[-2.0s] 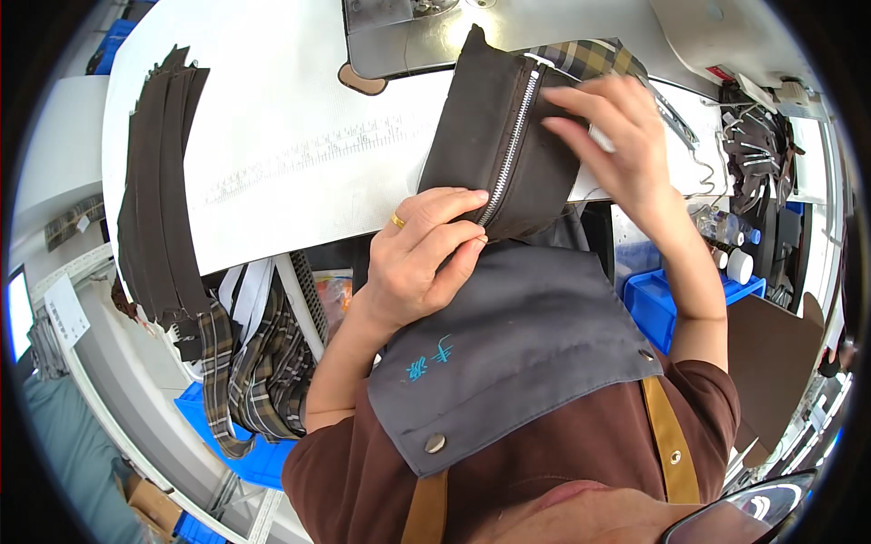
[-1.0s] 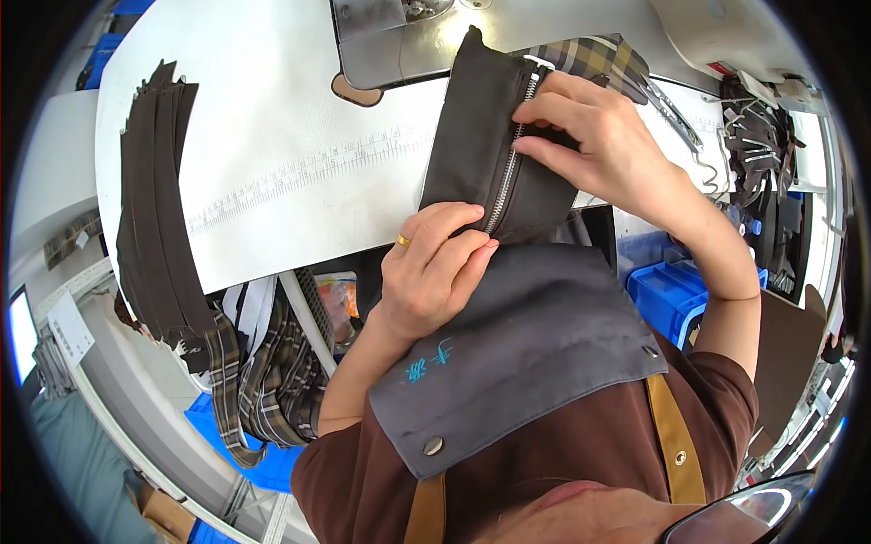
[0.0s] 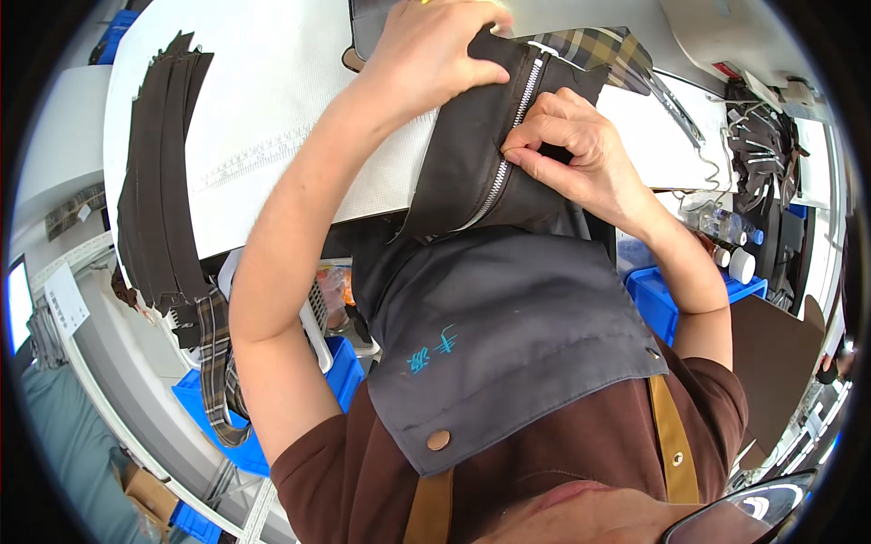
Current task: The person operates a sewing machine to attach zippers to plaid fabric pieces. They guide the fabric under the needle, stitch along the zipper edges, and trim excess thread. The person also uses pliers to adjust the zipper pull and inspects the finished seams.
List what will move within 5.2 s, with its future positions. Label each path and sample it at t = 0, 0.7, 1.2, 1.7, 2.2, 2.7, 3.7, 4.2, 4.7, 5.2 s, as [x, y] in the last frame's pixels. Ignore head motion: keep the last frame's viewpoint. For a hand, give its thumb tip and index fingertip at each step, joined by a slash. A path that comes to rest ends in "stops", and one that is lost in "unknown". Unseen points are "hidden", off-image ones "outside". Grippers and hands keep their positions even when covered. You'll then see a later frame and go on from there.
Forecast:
plaid fabric panel with zipper and dark lining: [514, 129] [513, 131] [516, 130] [513, 129] [516, 132] [518, 129] [524, 123] [525, 121] [530, 166] [564, 130]
left hand: [512, 39]/[492, 16] [460, 151]/[457, 80] [463, 125]/[485, 90] [443, 230]/[455, 224] [457, 227]/[471, 200] [464, 228]/[473, 199] [475, 222]/[482, 183] [483, 228]/[480, 184] [537, 228]/[516, 173] [556, 280]/[430, 147]
right hand: [517, 155]/[517, 149] [517, 150]/[502, 141] [513, 156]/[508, 141] [515, 153]/[507, 139] [556, 113]/[555, 102] [535, 104]/[536, 91] [582, 63]/[575, 56] [642, 25]/[636, 3] [560, 196]/[540, 170] [637, 52]/[666, 64]

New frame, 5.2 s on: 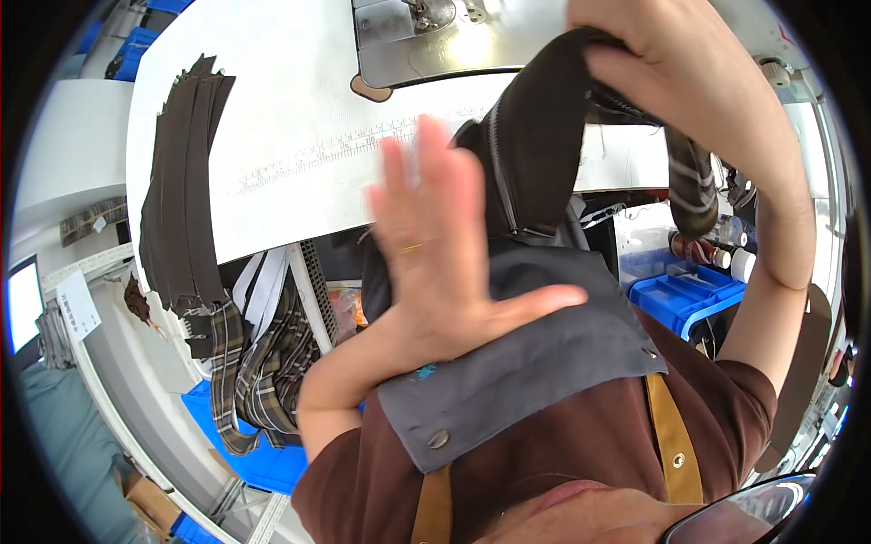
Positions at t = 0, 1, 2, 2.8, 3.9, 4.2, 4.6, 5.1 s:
plaid fabric panel with zipper and dark lining: [538, 129] [425, 133] [433, 144] [411, 148] [433, 138] [441, 136] [435, 144] [437, 153]
left hand: [548, 277]/[415, 135] [475, 215]/[486, 129] [512, 232]/[528, 156] [455, 209]/[464, 179] [458, 207]/[462, 179] [449, 212]/[454, 188] [424, 240]/[393, 163] [477, 203]/[508, 147]
right hand: [593, 54]/[622, 61] [561, 132]/[555, 120] [670, 73]/[647, 79] [688, 63]/[672, 36] [494, 218]/[470, 134] [623, 114]/[645, 67] [619, 208]/[606, 161] [619, 217]/[607, 187]

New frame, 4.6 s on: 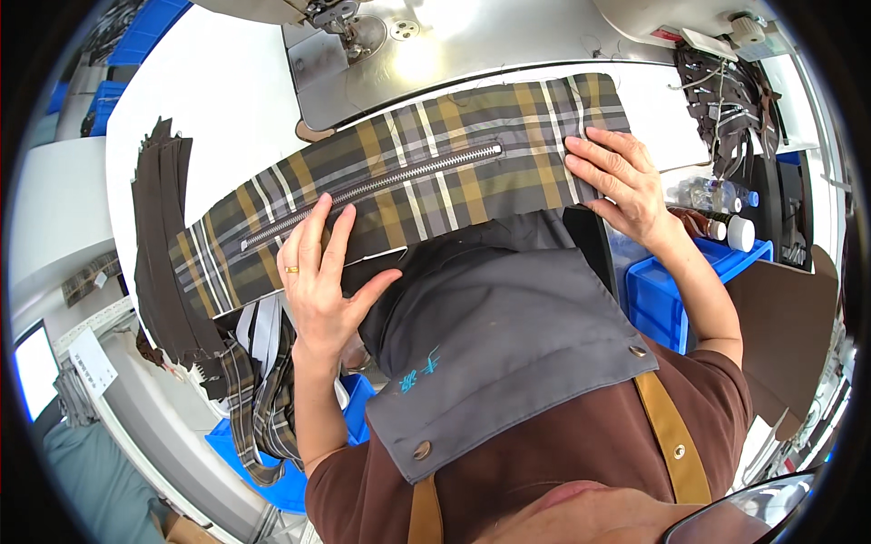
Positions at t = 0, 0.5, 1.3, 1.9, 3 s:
plaid fabric panel with zipper and dark lining: [388, 177] [391, 186] [246, 173] [344, 191] [339, 145]
left hand: [397, 272]/[349, 207] [442, 225]/[459, 166] unknown
right hand: [592, 199]/[568, 156] [592, 210]/[572, 184] [591, 138]/[580, 90] [650, 150]/[639, 108] [426, 138]/[366, 133]

